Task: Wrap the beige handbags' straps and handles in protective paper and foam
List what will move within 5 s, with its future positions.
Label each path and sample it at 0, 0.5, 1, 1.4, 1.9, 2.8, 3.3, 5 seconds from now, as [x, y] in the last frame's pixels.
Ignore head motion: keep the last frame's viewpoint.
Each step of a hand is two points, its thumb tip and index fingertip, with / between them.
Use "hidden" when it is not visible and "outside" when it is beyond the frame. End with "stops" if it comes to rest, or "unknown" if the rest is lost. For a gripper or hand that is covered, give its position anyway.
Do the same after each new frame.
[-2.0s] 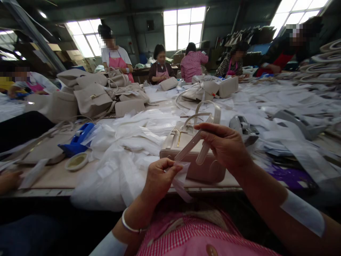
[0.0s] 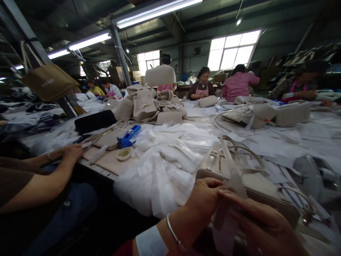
small beige handbag with strap: [240, 186] [225, 177] [226, 177] [227, 176] [224, 174] [224, 177] [232, 177] [252, 192]
white protective wrapping strip: [226, 224] [230, 205] [229, 203] [229, 203] [230, 201] [227, 211] [227, 211] [237, 223]
long white foam strip: hidden [171, 139] [165, 129] [161, 129] [159, 118] [148, 189] [181, 148] hidden
left hand: [236, 190]/[231, 190] [173, 140]/[175, 133] [165, 118]/[163, 118] [161, 110]/[161, 111] [160, 86]/[160, 91] [150, 190]/[150, 196] [179, 144]/[184, 141] unknown
right hand: [232, 214]/[223, 198] [234, 193]/[232, 185] [231, 192]/[229, 184] [232, 187]/[229, 182] [231, 188]/[230, 181] [231, 188]/[230, 181] [229, 185]/[229, 180] [241, 186]/[234, 177]

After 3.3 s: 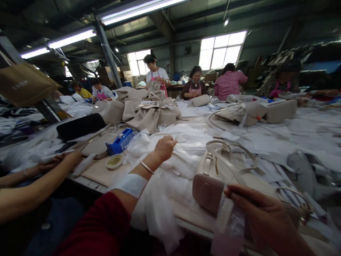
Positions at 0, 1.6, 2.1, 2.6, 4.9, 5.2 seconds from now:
small beige handbag with strap: [232, 185] [255, 203] [241, 189] [227, 174] hidden [249, 197]
white protective wrapping strip: [229, 226] [242, 241] [240, 228] [228, 199] [225, 239] [231, 255]
pile of white foam sheets: [168, 174] [168, 174] [166, 171] [174, 149] [152, 163] [152, 163]
right hand: [230, 195]/[228, 188] [243, 196]/[234, 185] [240, 198]/[232, 189] [227, 190]/[223, 184] unknown

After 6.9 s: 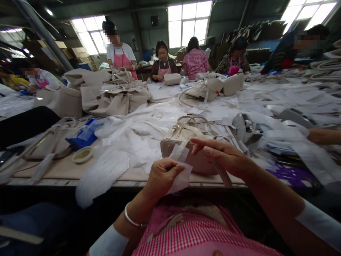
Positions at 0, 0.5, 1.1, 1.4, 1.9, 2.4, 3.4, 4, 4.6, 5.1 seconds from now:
small beige handbag with strap: [192, 146] [189, 145] [188, 144] [188, 146] [191, 147] [192, 147] [198, 145] [201, 141] [202, 143] [199, 143]
white protective wrapping strip: [179, 171] [184, 176] [184, 177] [186, 178] [179, 188] [174, 187] [184, 192] [175, 170] [174, 173] [169, 173]
left hand: [184, 167]/[184, 170] [190, 174]/[189, 176] [191, 172]/[190, 176] [192, 173]/[190, 176] [187, 169]/[190, 173] [183, 166]/[186, 167] [182, 178]/[185, 185] [173, 161]/[174, 162] [174, 153]/[175, 157] [173, 152]/[173, 160]
right hand: [202, 151]/[190, 143] [190, 143]/[187, 123] [197, 144]/[194, 127] [197, 136]/[196, 118] [186, 174]/[173, 150] [188, 183]/[175, 160] [184, 159]/[179, 152] [178, 144]/[173, 141] [178, 143]/[175, 160] [181, 142]/[176, 149]

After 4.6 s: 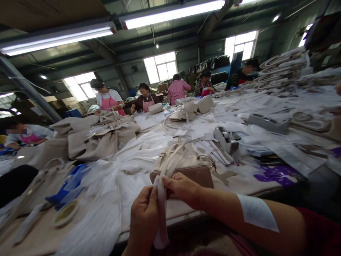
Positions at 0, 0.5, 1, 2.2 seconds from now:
white protective wrapping strip: [161, 210] [159, 211] [161, 200] [161, 176]
left hand: [159, 187]/[162, 191] [158, 187]/[161, 194] [157, 191]/[159, 196] [163, 137]/[163, 145]
right hand: [159, 178]/[161, 194] [167, 171]/[162, 181] [167, 161]/[164, 164] [166, 133]/[167, 136]

